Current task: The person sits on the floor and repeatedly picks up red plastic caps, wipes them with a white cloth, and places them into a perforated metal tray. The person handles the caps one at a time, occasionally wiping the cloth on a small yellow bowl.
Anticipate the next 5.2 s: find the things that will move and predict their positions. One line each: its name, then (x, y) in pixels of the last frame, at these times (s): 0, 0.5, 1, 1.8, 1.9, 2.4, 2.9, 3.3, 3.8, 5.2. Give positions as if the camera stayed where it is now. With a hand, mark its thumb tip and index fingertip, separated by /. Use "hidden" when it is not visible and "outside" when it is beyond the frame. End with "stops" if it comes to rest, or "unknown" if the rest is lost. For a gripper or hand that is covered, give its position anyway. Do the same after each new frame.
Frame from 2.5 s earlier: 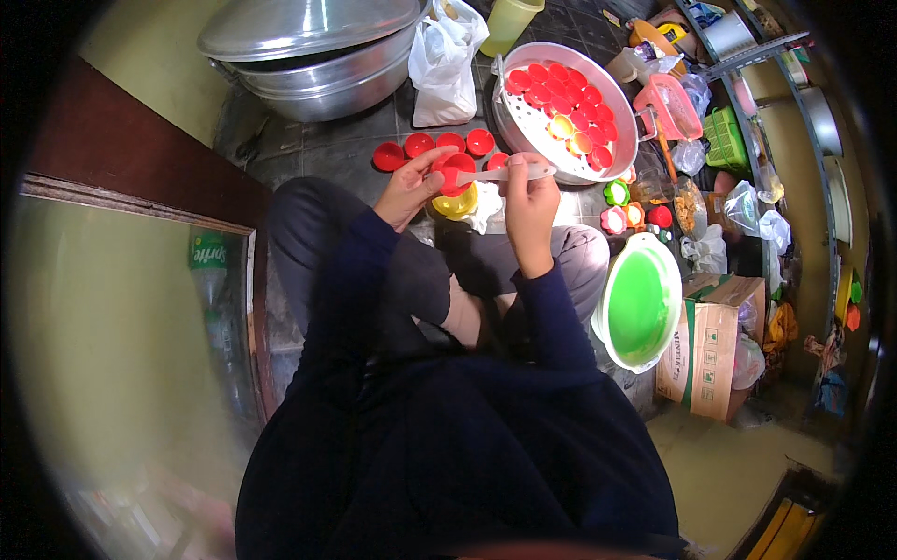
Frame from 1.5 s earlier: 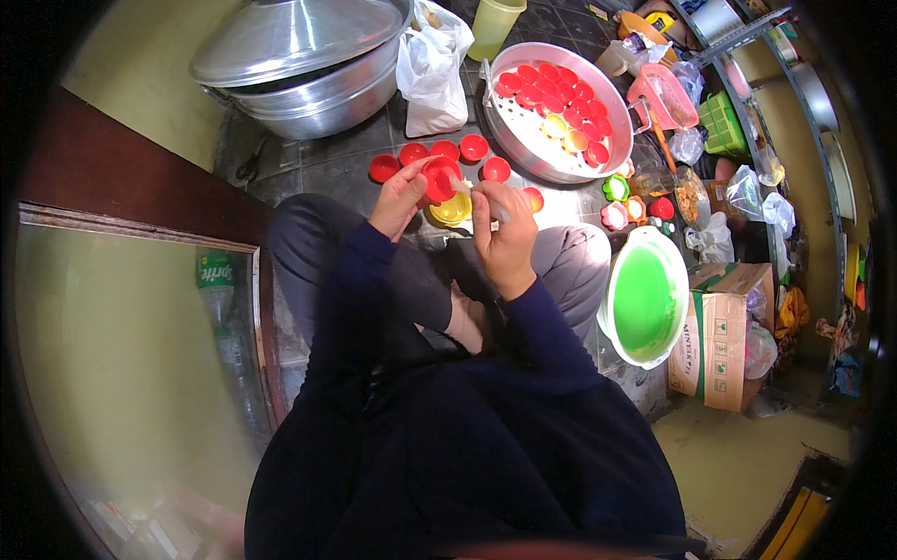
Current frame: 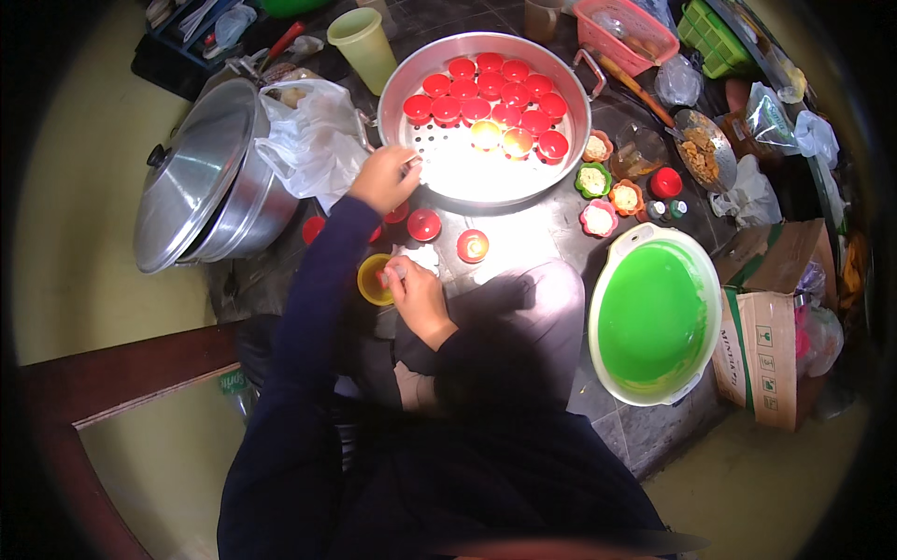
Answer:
pastry brush with clear handle and red tip: (398, 273) (398, 275) (397, 276) (397, 276) (397, 276) (402, 266) (424, 273) (437, 263) (378, 290) (428, 272)
small red plastic cup: (485, 134) (481, 136) (399, 192) (370, 334) (369, 339) (356, 291) (376, 279) (380, 271) (392, 270) (401, 273)
left hand: (417, 169)/(420, 157) (474, 136)/(464, 143) (388, 181)/(370, 195) (373, 329)/(378, 311) (362, 325)/(370, 309) (356, 262)/(363, 267) (375, 249)/(390, 260) (371, 240)/(393, 245) (383, 239)/(407, 242) (416, 271)/(414, 245)
right hand: (388, 272)/(393, 267) (391, 279)/(396, 270) (422, 246)/(449, 233) (383, 321)/(374, 307) (391, 318)/(383, 308) (409, 248)/(418, 244) (435, 254)/(441, 252) (464, 242)/(470, 243) (391, 282)/(395, 272) (454, 259)/(457, 256)

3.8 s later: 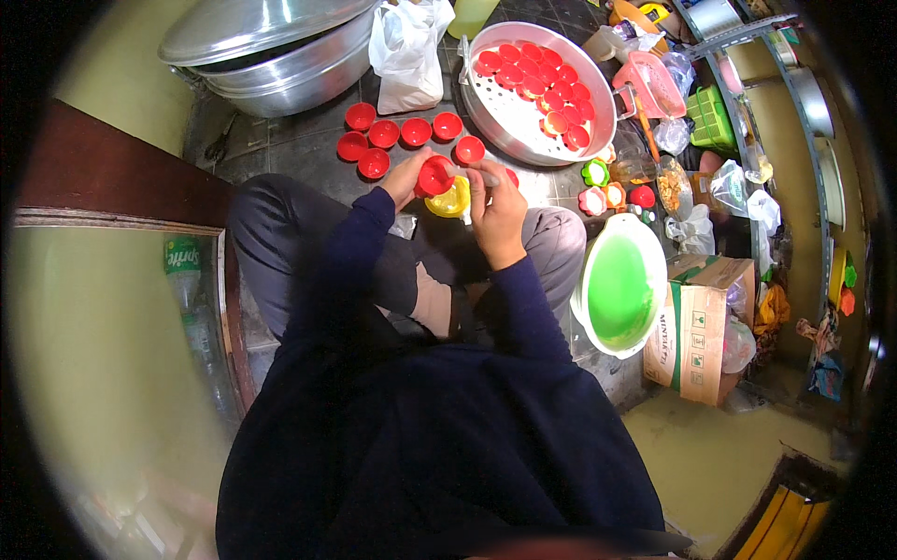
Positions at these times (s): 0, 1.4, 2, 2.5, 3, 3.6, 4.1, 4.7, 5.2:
pastry brush with clear handle and red tip: (469, 172) (485, 183) (488, 190) (471, 183) (486, 177) (484, 188) (478, 194) (465, 192) (458, 193)
small red plastic cup: (436, 175) (449, 179) (445, 178) (439, 182) (447, 174) (445, 184) (427, 165) (406, 167) (422, 166)
left hand: (429, 148)/(446, 159) (451, 185)/(454, 163) (445, 173)/(443, 159) (433, 159)/(445, 177) (438, 155)/(456, 152) (443, 197)/(453, 169) (415, 159)/(423, 149) (398, 155)/(400, 153) (427, 132)/(430, 117)
right hand: (473, 173)/(477, 167) (508, 181)/(505, 182) (507, 184)/(504, 184) (480, 183)/(482, 181) (511, 165)/(506, 170) (505, 181)/(500, 183) (496, 185)/(496, 188) (483, 182)/(484, 185) (472, 183)/(474, 185)

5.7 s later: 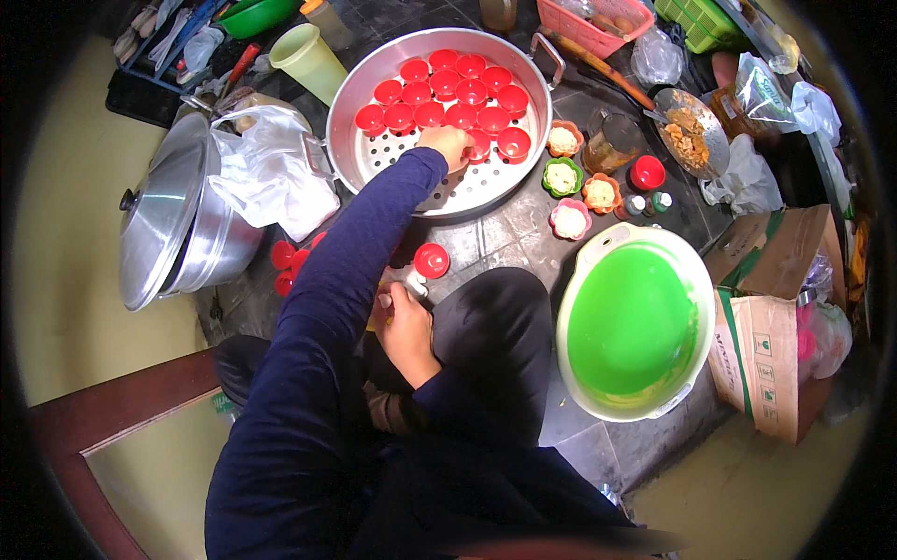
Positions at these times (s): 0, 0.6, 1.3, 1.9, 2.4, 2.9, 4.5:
small red plastic cup: (476, 144) (401, 267) (387, 337) (399, 333) (394, 325) (380, 347) (382, 337)
left hand: (461, 161)/(466, 152) (372, 280)/(380, 272) (379, 365)/(398, 328) (392, 361)/(408, 328) (353, 385)/(342, 378) (404, 384)/(400, 338) (401, 356)/(396, 322)
right hand: (376, 301)/(385, 291) (464, 266)/(428, 237) (432, 297)/(390, 287) (439, 291)/(397, 286) (426, 286)/(388, 292) (403, 308)/(376, 309) (407, 296)/(374, 305)

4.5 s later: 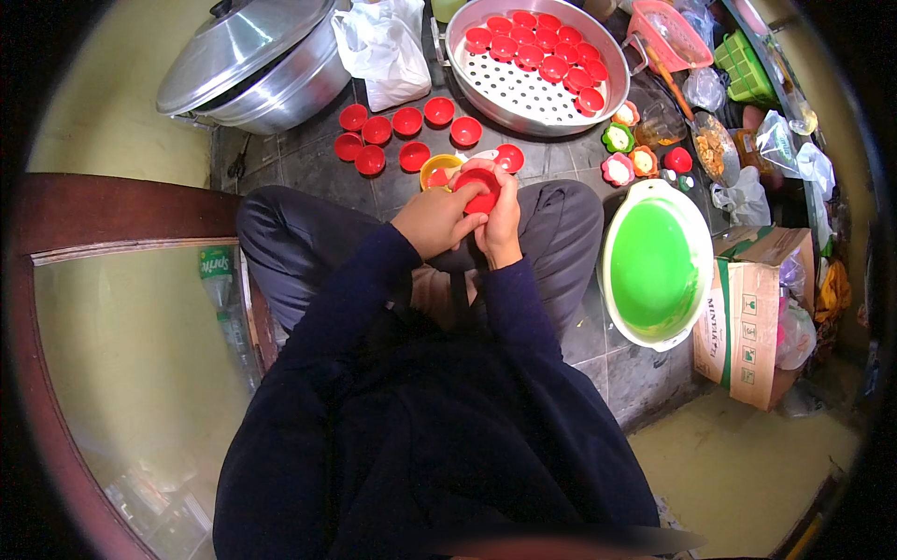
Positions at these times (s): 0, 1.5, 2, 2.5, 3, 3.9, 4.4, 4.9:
pastry brush with clear handle and red tip: (451, 172) (465, 168) (457, 171) (426, 161) (424, 170) (427, 165) (436, 162) (429, 157)
small red plastic cup: (476, 190) (396, 198) (416, 175) (426, 170) (435, 170) (434, 170) (424, 165) (431, 172)
left hand: (480, 220)/(480, 190) (406, 216)/(396, 174) (425, 195)/(413, 154) (435, 191)/(423, 148) (438, 191)/(425, 148) (443, 191)/(427, 147) (437, 189)/(419, 136) (440, 192)/(422, 145)
right hand: (504, 167)/(467, 168) (482, 150)/(488, 153) (469, 158)/(473, 156) (428, 162)/(434, 154) (429, 159)/(433, 157) (434, 151)/(440, 148) (447, 161)/(452, 156) (446, 133)/(450, 136)

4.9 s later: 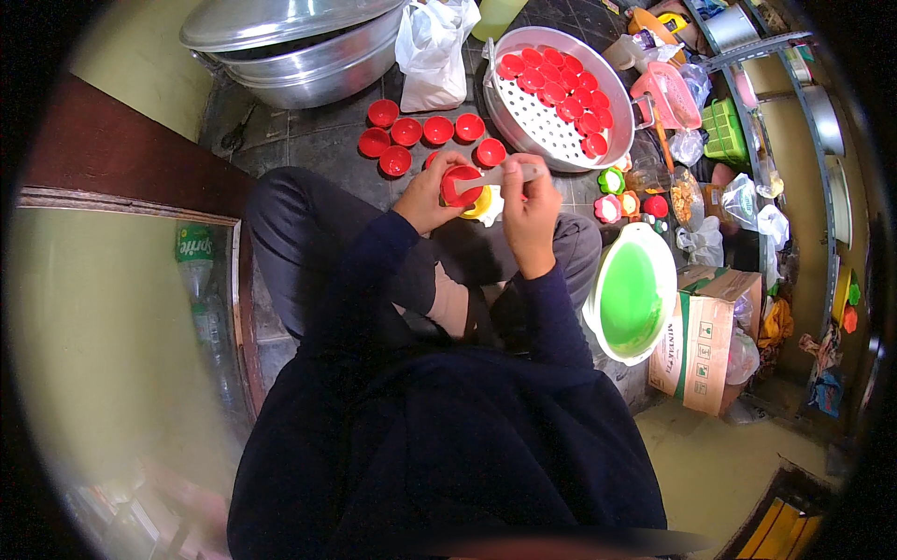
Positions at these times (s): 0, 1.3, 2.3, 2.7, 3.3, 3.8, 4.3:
pastry brush with clear handle and red tip: (491, 178) (482, 194) (481, 194) (480, 194) (479, 195) (477, 194) (475, 183)
small red plastic cup: (461, 186) (409, 188) (407, 201) (410, 185) (421, 166) (437, 155) (437, 155)
left hand: (470, 208)/(465, 160) (414, 207)/(408, 170) (439, 153)/(423, 154) (406, 187)/(397, 178) (410, 186)/(421, 148) (492, 105)/(498, 88) (487, 76)/(489, 60)
right hand: (516, 160)/(514, 163) (493, 184)/(496, 184) (488, 180)/(492, 181) (487, 179)/(489, 179) (487, 179)/(488, 180) (479, 181)/(480, 182) (472, 182)/(478, 181)

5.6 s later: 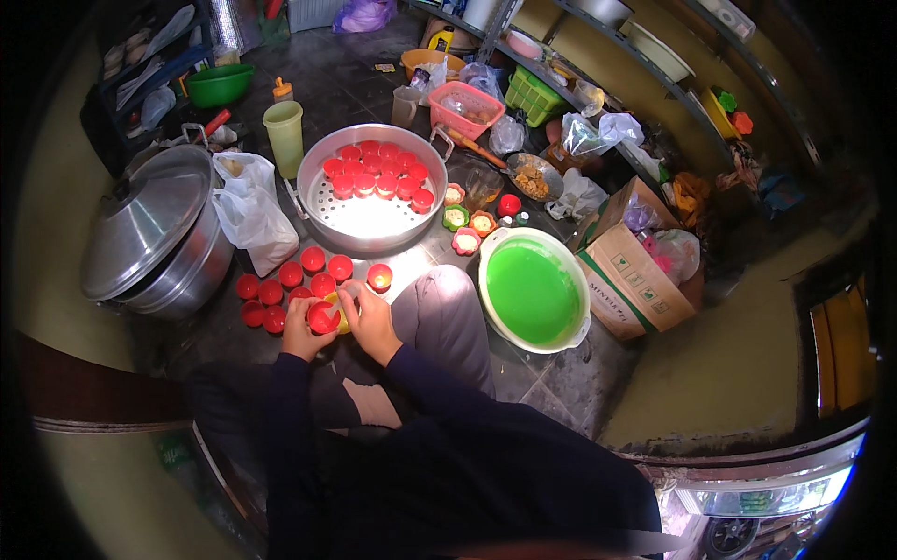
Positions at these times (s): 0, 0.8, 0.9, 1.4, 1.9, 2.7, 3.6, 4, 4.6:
pastry brush with clear handle and red tip: (336, 305) (328, 309) (326, 310) (322, 308) (338, 296) (327, 293) (344, 287) (328, 293) (341, 285)
small red plastic cup: (322, 318) (324, 312) (322, 315) (321, 315) (323, 312) (324, 301) stops
left hand: (334, 330)/(319, 301) (336, 325)/(322, 299) (337, 324)/(321, 299) (334, 326)/(319, 298) (334, 322)/(316, 292) (338, 318)/(319, 287) (336, 314)/(318, 287) (338, 313)/(315, 283) (333, 317)/(309, 284)
right hand: (342, 291)/(345, 287) (329, 301)/(332, 292) (328, 302)/(331, 293) (327, 302)/(329, 293) (348, 273)/(352, 274) (336, 293)/(336, 287) (353, 264)/(355, 264) (338, 296)/(337, 289) (357, 273)/(355, 270)

